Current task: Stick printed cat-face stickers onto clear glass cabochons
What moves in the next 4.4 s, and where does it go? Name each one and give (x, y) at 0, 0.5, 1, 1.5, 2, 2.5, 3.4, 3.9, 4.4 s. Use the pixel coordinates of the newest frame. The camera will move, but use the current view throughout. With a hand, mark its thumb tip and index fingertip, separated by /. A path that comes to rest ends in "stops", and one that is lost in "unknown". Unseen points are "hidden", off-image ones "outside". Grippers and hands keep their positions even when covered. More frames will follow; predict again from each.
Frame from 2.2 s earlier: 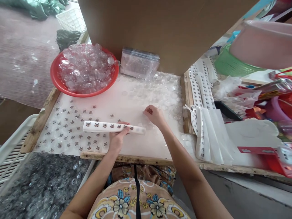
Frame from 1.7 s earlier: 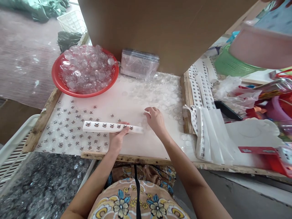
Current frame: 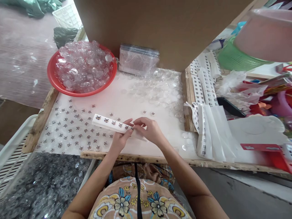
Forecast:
white sticker backing strip: (120, 127) (118, 129) (120, 128) (126, 129) stops
cat-face sticker: (106, 120) (103, 123) (104, 121) (114, 119) (114, 121) (112, 118) (118, 121) (117, 121) (114, 118)
cat-face sticker: (98, 118) (94, 121) (96, 118) (107, 115) (108, 117) (105, 114) (112, 117) (110, 117) (108, 113)
left hand: (132, 130)/(131, 120) (130, 130)/(131, 126) (131, 131)/(130, 122) (138, 136)/(134, 120) (138, 137)/(136, 124) (137, 136)/(135, 124) (139, 138)/(137, 136) (138, 137)/(135, 137) (138, 136)/(136, 128)
right hand: (136, 125)/(135, 125) (149, 118)/(152, 120) (148, 118)/(148, 117) (133, 130)/(133, 131) (137, 130)/(139, 132) (157, 121)/(159, 123) (130, 127)/(129, 128) (131, 129)/(129, 132) (155, 124)/(157, 126)

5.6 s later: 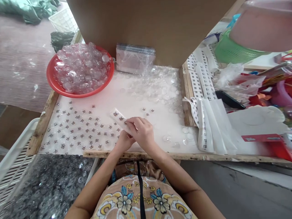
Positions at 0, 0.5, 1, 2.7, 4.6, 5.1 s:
white sticker backing strip: (127, 126) (129, 127) (129, 128) (129, 137) (87, 164) (105, 170)
batch of cat-stickered glass cabochons: (77, 129) (77, 129) (77, 129) (81, 128) (51, 137) (62, 130)
cat-face sticker: (121, 119) (118, 116) (118, 116) (112, 115) (64, 145) (88, 149)
cat-face sticker: (115, 114) (112, 112) (112, 111) (107, 109) (53, 140) (79, 143)
left hand: (139, 137)/(137, 135) (139, 134)/(138, 128) (140, 135)/(138, 129) (133, 145)/(134, 136) (92, 196)/(109, 163) (110, 209)/(128, 168)
right hand: (129, 122)/(127, 123) (154, 120)/(155, 122) (157, 125)/(157, 127) (121, 103)/(116, 107) (51, 164)/(47, 160) (85, 125)/(82, 114)

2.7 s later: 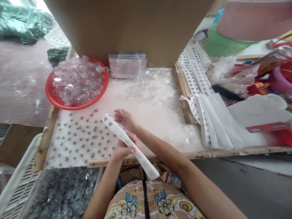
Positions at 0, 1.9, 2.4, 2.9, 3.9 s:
white sticker backing strip: (130, 144) (90, 177) (108, 181) (92, 193) (74, 186)
batch of cat-stickered glass cabochons: (82, 140) (58, 149) (66, 141) (64, 150) (69, 158)
cat-face sticker: (110, 123) (66, 160) (89, 161) (70, 178) (59, 174)
cat-face sticker: (105, 119) (55, 156) (81, 156) (60, 174) (49, 170)
left hand: (134, 151)/(134, 142) (96, 210)/(111, 174) outside/(131, 176) outside/(111, 188) outside/(96, 181)
right hand: (119, 110)/(115, 114) (56, 179)/(52, 175) (87, 136)/(83, 125) (69, 136)/(66, 126) (63, 146)/(60, 138)

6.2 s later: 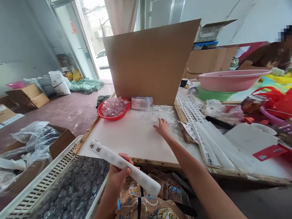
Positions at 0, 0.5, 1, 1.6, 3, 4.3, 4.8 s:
white sticker backing strip: (125, 165) (128, 157) (134, 156) (133, 147) (119, 136) (116, 137) (115, 136)
cat-face sticker: (99, 149) (107, 142) (114, 141) (118, 135) (107, 130) (104, 131) (102, 131)
cat-face sticker: (92, 145) (102, 139) (110, 137) (114, 132) (103, 129) (100, 129) (98, 129)
left hand: (129, 169)/(127, 161) (134, 158)/(130, 153) (138, 156)/(135, 153) (139, 147)/(136, 144) (124, 135)/(122, 135) (122, 135)/(120, 136) (121, 135)/(118, 135)
right hand: (155, 125)/(158, 119) (154, 120)/(158, 116) (150, 127)/(151, 121) (152, 126)/(150, 125) (135, 130)/(133, 128) (134, 124)/(132, 124) (129, 132)/(128, 132)

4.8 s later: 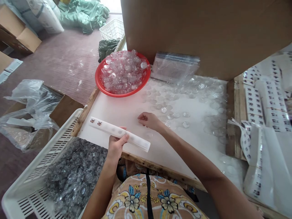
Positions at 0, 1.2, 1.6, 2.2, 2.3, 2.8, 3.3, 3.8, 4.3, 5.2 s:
white sticker backing strip: (120, 133) (122, 132) (119, 129) (125, 137) (125, 137) (128, 137) (128, 137) (125, 135) (123, 133) (125, 135)
cat-face sticker: (99, 123) (118, 127) (116, 126) (141, 111) (141, 111) (140, 111) hidden hidden hidden (135, 128)
cat-face sticker: (93, 121) (112, 123) (110, 123) (101, 122) (100, 123) (105, 121) (105, 121) (100, 118) (101, 112) (104, 104)
left hand: (129, 134)/(125, 129) (140, 142)/(138, 143) (139, 140)/(135, 138) (133, 137)/(130, 134) (133, 138)/(130, 134) (137, 139)/(134, 135) (137, 139)/(134, 135) (131, 136)/(129, 132) (127, 131)/(127, 131) (130, 131)/(133, 132)
right hand: (140, 122)/(139, 120) (118, 126)/(116, 126) (119, 128)/(117, 131) (143, 110)/(143, 111) (143, 110)/(143, 111) (143, 110)/(141, 107) (141, 112)/(141, 110) (141, 111)/(139, 111) (136, 118)/(136, 119) (138, 124)/(140, 127)

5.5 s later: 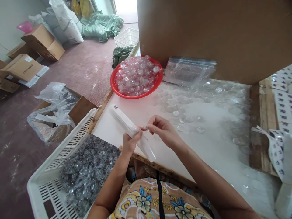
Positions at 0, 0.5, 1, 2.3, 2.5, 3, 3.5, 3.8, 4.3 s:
white sticker backing strip: (134, 132) (134, 132) (133, 132) (140, 135) (141, 136) (142, 135) (125, 135) (119, 136) (108, 137)
cat-face sticker: (146, 128) (143, 129) hidden hidden hidden hidden hidden (133, 142) (133, 142)
cat-face sticker: (115, 107) (116, 107) (116, 107) (130, 110) (131, 110) (133, 110) (160, 107) (163, 110) (151, 121)
left hand: (141, 131)/(142, 130) (142, 133)/(142, 130) (141, 132)/(142, 129) (148, 135)/(147, 136) (147, 135)/(147, 136) (149, 136)/(148, 136) (129, 131)/(130, 130) (116, 129)/(121, 130) (107, 133)/(112, 132)
right hand: (148, 123)/(152, 126) (143, 128)/(147, 130) (143, 129)/(145, 126) (132, 110)/(133, 111) (132, 110)/(133, 110) (133, 110)/(135, 111) (161, 105)/(164, 108) (162, 110)/(166, 113) (152, 120)/(153, 121)

